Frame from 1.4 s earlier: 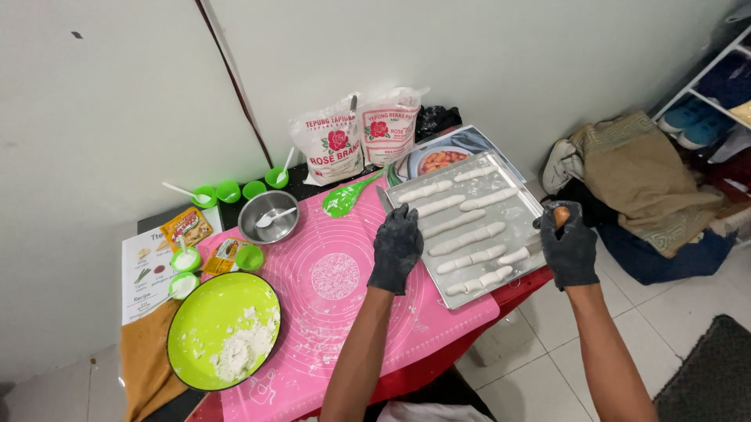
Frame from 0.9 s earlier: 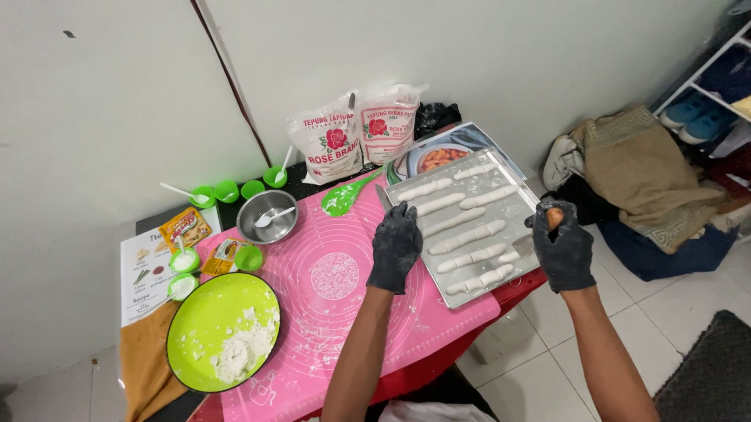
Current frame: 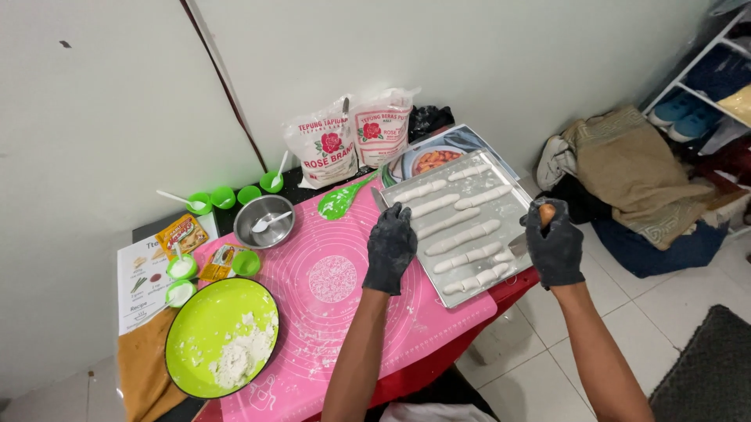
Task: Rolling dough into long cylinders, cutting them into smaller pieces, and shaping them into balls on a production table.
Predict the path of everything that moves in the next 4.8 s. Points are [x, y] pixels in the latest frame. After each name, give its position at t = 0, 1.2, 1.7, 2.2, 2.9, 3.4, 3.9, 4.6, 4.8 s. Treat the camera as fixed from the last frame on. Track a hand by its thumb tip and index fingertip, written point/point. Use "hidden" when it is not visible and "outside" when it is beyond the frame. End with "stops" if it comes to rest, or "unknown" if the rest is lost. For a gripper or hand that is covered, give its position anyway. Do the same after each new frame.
small cleaver with wooden handle: [530, 233] [380, 224] stops
left hand: [410, 231]/[410, 210] [341, 220]/[337, 205] [215, 284]/[201, 264] [170, 336]/[163, 318] [165, 336]/[157, 317] [162, 338]/[151, 319] [229, 293]/[222, 292] [155, 299]/[191, 315] [147, 300]/[187, 314]
right hand: [531, 207]/[541, 207] [382, 257]/[375, 238] [314, 291]/[302, 286] [238, 380]/[221, 364] [231, 376]/[239, 371] [203, 350]/[200, 335] [213, 300]/[208, 314] [238, 326]/[247, 320] [232, 334]/[231, 330]

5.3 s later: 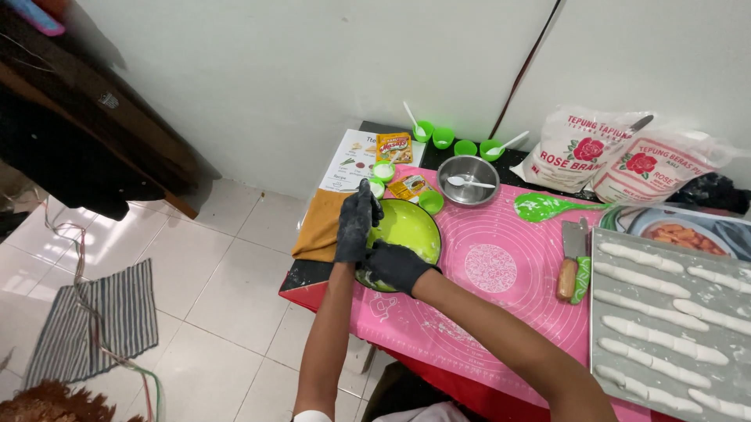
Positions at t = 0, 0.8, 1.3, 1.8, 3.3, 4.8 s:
small lump of white dough: hidden [367, 216] hidden hidden [371, 220] [384, 228]
left hand: [365, 184]/[380, 210] [359, 186]/[379, 200] [382, 185]/[395, 205] [370, 193]/[371, 220] [366, 191]/[381, 207] [354, 186]/[392, 199]
right hand: [363, 274]/[369, 269] [388, 221]/[395, 209] [390, 236]/[381, 212] [390, 239]/[387, 228] [398, 225]/[401, 216] [382, 230]/[379, 203]

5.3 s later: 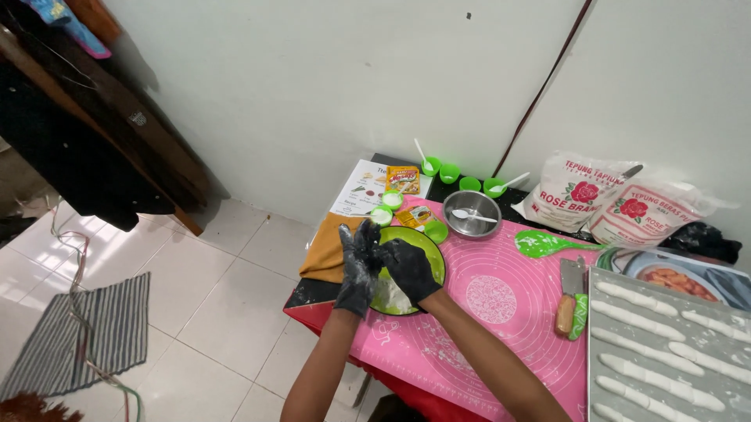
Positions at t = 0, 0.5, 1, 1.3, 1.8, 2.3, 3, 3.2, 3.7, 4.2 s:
small lump of white dough: [397, 252] [401, 251] [390, 249] [384, 247] hidden hidden hidden hidden [372, 246] [397, 254]
left hand: [342, 225]/[367, 218] [400, 249]/[394, 228] [401, 223]/[392, 237] [377, 226]/[394, 243] [348, 223]/[387, 219] [385, 235]/[388, 213] [395, 225]/[397, 225] [368, 211]/[390, 239] [359, 216]/[378, 233] [365, 213]/[405, 216]
right hand: [380, 250]/[385, 255] [409, 213]/[392, 229] [434, 230]/[403, 245] [425, 228]/[404, 229] [380, 239]/[382, 230] [409, 226]/[399, 255] [439, 227]/[401, 235] [430, 227]/[399, 233] [397, 262]/[392, 254] [379, 251]/[384, 215]

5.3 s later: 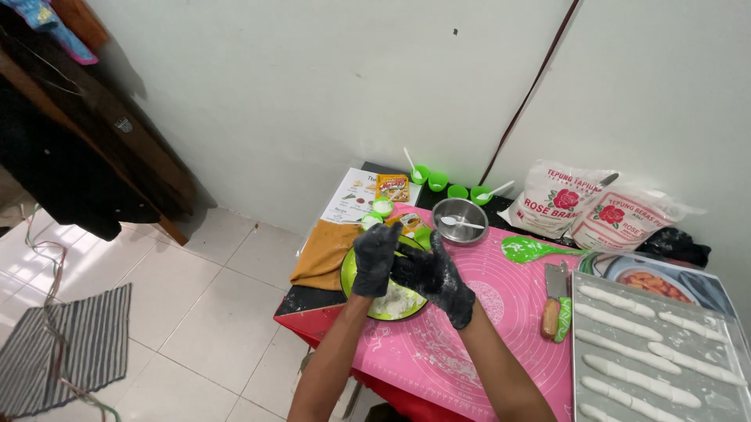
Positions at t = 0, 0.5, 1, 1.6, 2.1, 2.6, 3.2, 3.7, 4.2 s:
left hand: [398, 227]/[399, 237] [362, 211]/[390, 229] [365, 237]/[374, 218] [393, 230]/[389, 246] [355, 228]/[391, 228] [387, 249]/[384, 220] [378, 218]/[389, 245] [349, 229]/[380, 225] [376, 235]/[378, 227]
right hand: [437, 228]/[394, 239] [397, 250]/[400, 223] [408, 227]/[400, 255] [438, 226]/[396, 233] [377, 253]/[379, 212] [417, 222]/[407, 247] [431, 229]/[400, 231] [372, 240]/[377, 229] [415, 222]/[393, 243]

